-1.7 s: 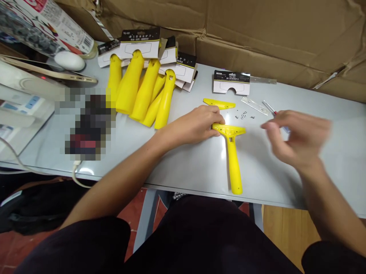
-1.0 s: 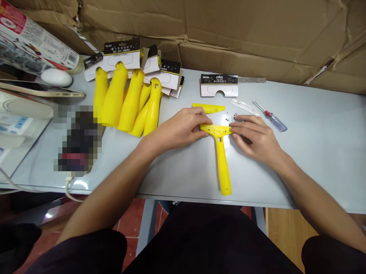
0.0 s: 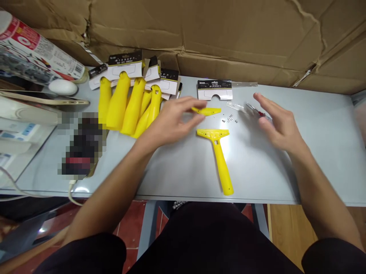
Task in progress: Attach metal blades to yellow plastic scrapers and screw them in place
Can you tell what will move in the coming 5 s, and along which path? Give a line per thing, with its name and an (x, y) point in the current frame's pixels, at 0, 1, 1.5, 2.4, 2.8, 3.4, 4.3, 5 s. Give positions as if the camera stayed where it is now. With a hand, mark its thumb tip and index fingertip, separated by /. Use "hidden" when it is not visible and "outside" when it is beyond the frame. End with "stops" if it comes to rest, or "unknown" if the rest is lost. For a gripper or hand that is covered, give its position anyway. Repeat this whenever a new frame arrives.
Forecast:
yellow plastic scraper body: (220, 159) (220, 159) (220, 159) (220, 159) (220, 159) (220, 159) (221, 159) (230, 156)
metal scraper blade: (238, 108) (238, 108) (238, 108) (243, 119) (243, 133) (232, 132) (231, 128) (232, 127)
small screwdriver with clear and red handle: (259, 113) (267, 117) (267, 113) (274, 118) stops
left hand: (205, 118)/(207, 112) (175, 86)/(189, 92) (193, 101)/(194, 106) (201, 120)/(198, 120) (203, 124)/(201, 123) (219, 129)/(222, 125) (205, 138)/(204, 131) (219, 131)/(219, 123)
right hand: (256, 121)/(251, 99) (270, 112)/(268, 115) (259, 111)/(257, 107) (254, 128)/(249, 128) (257, 138)/(252, 135) (246, 136)/(242, 137) (240, 130)/(238, 128) (244, 130)/(247, 128)

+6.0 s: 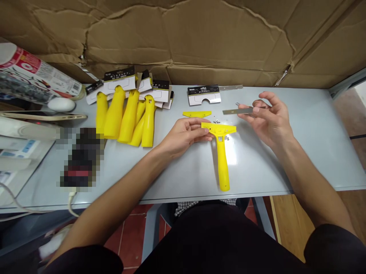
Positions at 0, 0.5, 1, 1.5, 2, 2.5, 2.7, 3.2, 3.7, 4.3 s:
yellow plastic scraper body: (221, 154) (226, 163) (228, 166) (221, 158) (223, 158) (223, 159) (224, 158) (225, 157) (228, 155) (231, 151)
metal scraper blade: (238, 111) (225, 128) (216, 134) (219, 128) (219, 128) (218, 128) (219, 129) (219, 127) (221, 124) (224, 120)
left hand: (211, 129)/(212, 124) (220, 139)/(219, 132) (224, 138)/(221, 136) (210, 127)/(209, 126) (208, 129)/(203, 119) (209, 131)/(201, 122) (209, 131)/(203, 123) (208, 130)/(203, 122) (198, 123)/(194, 117) (196, 123)/(201, 115)
right hand: (249, 111)/(258, 99) (225, 130)/(226, 127) (217, 133)/(215, 133) (231, 126)/(228, 127) (226, 128)/(229, 127) (226, 130)/(226, 127) (227, 129)/(227, 127) (228, 128)/(229, 121) (232, 126)/(235, 119) (235, 123)/(239, 115)

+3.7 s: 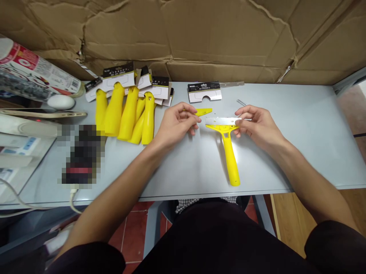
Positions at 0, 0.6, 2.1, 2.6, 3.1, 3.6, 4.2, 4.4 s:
yellow plastic clamp plate: (200, 112) (199, 117) (221, 118) (221, 126) (220, 128) (221, 129) (221, 128) (221, 125)
left hand: (199, 120)/(195, 114) (196, 121)/(202, 112) (205, 116)/(203, 115) (214, 125)/(205, 123) (213, 130)/(199, 118) (211, 122)/(213, 126) (211, 128)/(211, 126) (208, 126)/(206, 122)
right hand: (233, 124)/(236, 116) (236, 120)/(241, 112) (231, 124)/(236, 116) (231, 124)/(235, 119) (233, 117)/(231, 120) (231, 124)/(234, 120) (230, 125)/(233, 119) (236, 115)/(236, 112)

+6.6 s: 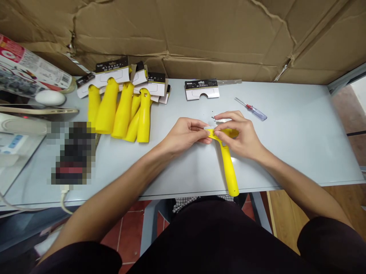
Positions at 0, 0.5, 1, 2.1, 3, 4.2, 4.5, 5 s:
yellow plastic scraper body: (227, 161) (227, 161) (222, 148) (226, 157) (223, 159) (205, 141) (205, 141) (201, 142)
metal scraper blade: (212, 128) (212, 129) (213, 115) (217, 120) (216, 121) (221, 115) (222, 115) (219, 118)
yellow plastic clamp plate: (218, 134) (219, 134) (214, 121) (217, 128) (217, 128) (218, 121) (219, 121) (216, 123)
left hand: (214, 134)/(212, 130) (214, 134)/(212, 131) (204, 122)/(203, 120) (205, 128)/(207, 127) (208, 126)/(206, 117) (217, 141)/(213, 115) (213, 137)/(213, 113) (212, 138)/(213, 117)
right hand: (217, 132)/(214, 134) (217, 131)/(213, 133) (229, 116)/(227, 114) (225, 125)/(223, 130) (223, 128)/(225, 133) (222, 128)/(230, 131) (221, 131)/(230, 132) (220, 130)/(226, 133)

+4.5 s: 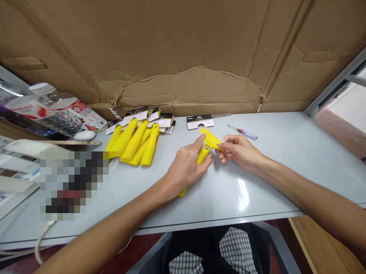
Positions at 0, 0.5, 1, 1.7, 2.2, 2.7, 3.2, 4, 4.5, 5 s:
yellow plastic scraper body: (201, 158) (198, 160) (191, 161) (190, 162) (191, 165) (192, 165) (193, 164) stops
metal scraper blade: (214, 134) (212, 137) (210, 129) (210, 130) (211, 131) (212, 132) (214, 133) (206, 130) (202, 130) (203, 130)
yellow plastic clamp plate: (212, 139) (211, 142) (208, 135) (208, 135) (209, 137) (210, 138) (212, 138) (205, 135) stops
small screwdriver with clear and red handle: (242, 132) (242, 132) (242, 132) hidden hidden hidden hidden (240, 131) (233, 137) (233, 137)
small metal screw: hidden hidden (223, 147) (222, 140) (219, 144) (219, 145) (219, 144) (213, 139) stops
left hand: (210, 155)/(208, 135) (209, 157)/(209, 139) (208, 147)/(201, 152) (204, 149)/(197, 159) (205, 152)/(199, 162) (207, 153)/(200, 163) (209, 152)/(202, 160) (206, 150)/(200, 153) stops
right hand: (214, 146)/(223, 148) (213, 144)/(219, 149) (225, 149)/(223, 150) (222, 142)/(220, 142) (219, 145)/(218, 144) (218, 147)/(223, 138) (222, 136)/(227, 134) (242, 134)/(236, 132) (235, 140)/(226, 140) (232, 139)/(225, 138)

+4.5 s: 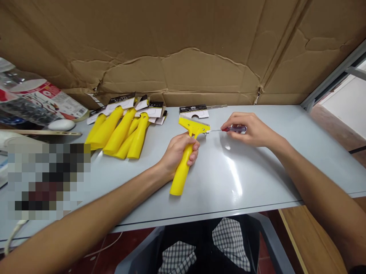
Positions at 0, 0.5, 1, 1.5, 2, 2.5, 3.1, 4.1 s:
right hand: (230, 133)/(221, 132) (228, 131)/(220, 130) (228, 131)/(219, 130) (227, 133)/(219, 131) (227, 131)/(223, 134) (229, 128)/(228, 130) (227, 131)/(229, 128) (227, 126)/(236, 129)

